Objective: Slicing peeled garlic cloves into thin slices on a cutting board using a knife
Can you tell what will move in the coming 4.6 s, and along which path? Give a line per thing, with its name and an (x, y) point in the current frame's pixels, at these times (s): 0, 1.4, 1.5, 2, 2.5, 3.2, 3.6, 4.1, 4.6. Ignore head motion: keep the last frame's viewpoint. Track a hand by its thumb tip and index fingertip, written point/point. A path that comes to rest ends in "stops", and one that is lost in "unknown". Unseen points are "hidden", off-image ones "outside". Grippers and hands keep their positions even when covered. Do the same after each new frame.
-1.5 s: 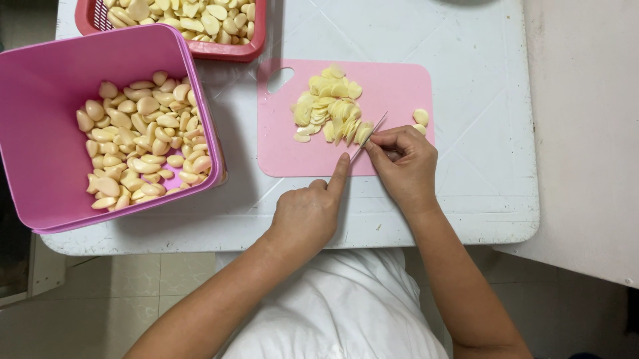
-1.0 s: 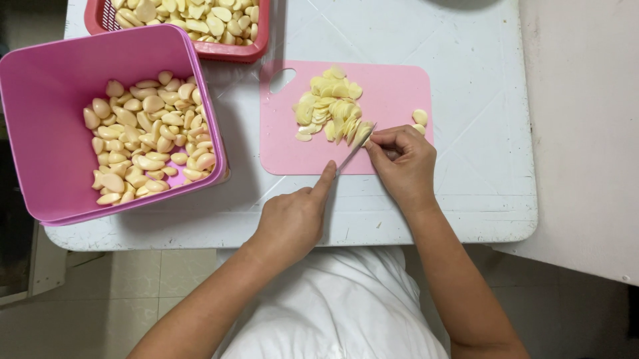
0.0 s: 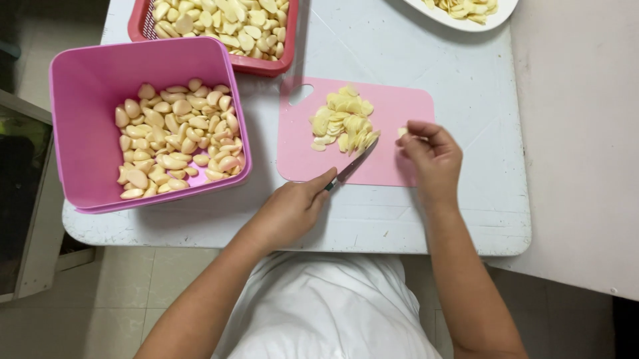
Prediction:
small kitchen knife: (351, 167) (351, 159) (350, 157) (367, 159) (369, 161) stops
left hand: (321, 191)/(332, 170) (318, 192)/(329, 167) (321, 193)/(328, 166) (335, 201)/(344, 173) (335, 208)/(346, 176) (328, 213)/(347, 177) (333, 207)/(350, 172) (329, 206)/(348, 169) (329, 211)/(349, 175)
right hand: (404, 137)/(410, 126) (405, 140)/(403, 131) (384, 154)/(384, 143) (382, 162)/(388, 149) (379, 159)/(385, 151) stops

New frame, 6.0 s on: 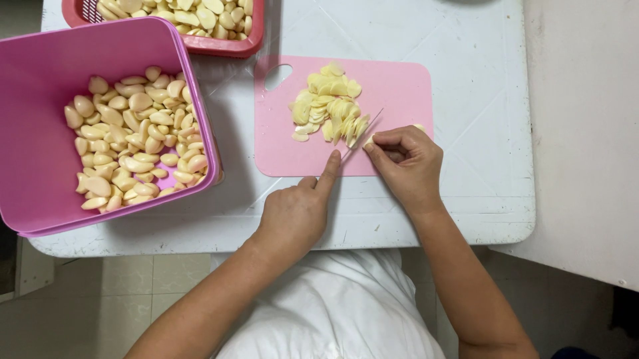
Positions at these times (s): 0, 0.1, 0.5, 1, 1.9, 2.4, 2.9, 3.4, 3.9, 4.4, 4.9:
small kitchen knife: (358, 140) (364, 141) (359, 151) (358, 151) (352, 153) (355, 155) (356, 153) (357, 151) (357, 153) (358, 152) (366, 142)
left hand: (313, 197)/(333, 154) (317, 201)/(337, 157) (313, 212)/(333, 168) (313, 210)/(334, 169) (308, 204)/(326, 165) (310, 214)/(329, 172) (311, 212)/(331, 170) (311, 205)/(332, 164) (310, 214)/(331, 170) (312, 211)/(334, 169) (323, 197)/(343, 157)

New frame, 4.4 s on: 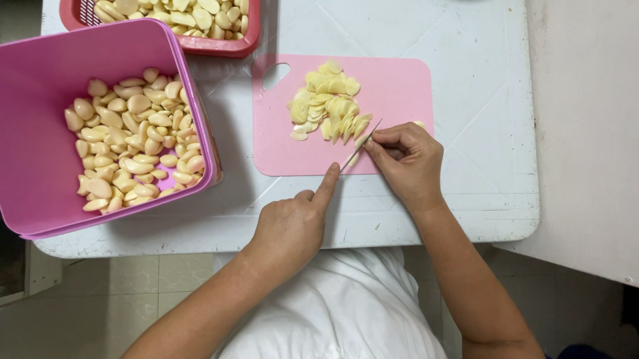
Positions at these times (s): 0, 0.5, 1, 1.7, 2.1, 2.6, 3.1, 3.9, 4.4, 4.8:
small kitchen knife: (356, 151) (365, 140) (347, 153) (353, 156) (353, 154) stops
left hand: (311, 210)/(332, 168) (321, 196)/(341, 156) (301, 205)/(322, 167) (308, 218)/(328, 173) (312, 211)/(330, 169) (310, 215)/(329, 171) (314, 212)/(334, 168) (311, 205)/(331, 161) (313, 211)/(331, 168) (313, 213)/(332, 170)

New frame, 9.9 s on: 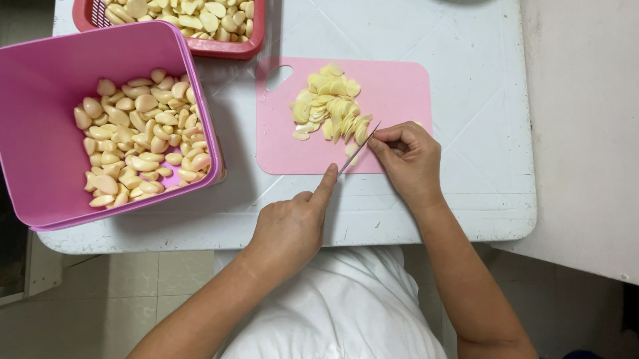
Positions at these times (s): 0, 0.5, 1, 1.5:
small kitchen knife: (355, 153) (355, 151) (344, 160) (329, 146)
peeled garlic clove: (369, 138) (370, 138) (382, 132) (412, 76)
left hand: (314, 208)/(331, 168) (320, 201)/(332, 167) (307, 210)/(320, 176) (287, 189)/(306, 156)
right hand: (371, 138)/(378, 135) (371, 138)/(378, 136) (387, 134)/(391, 127) (424, 80)/(424, 71)

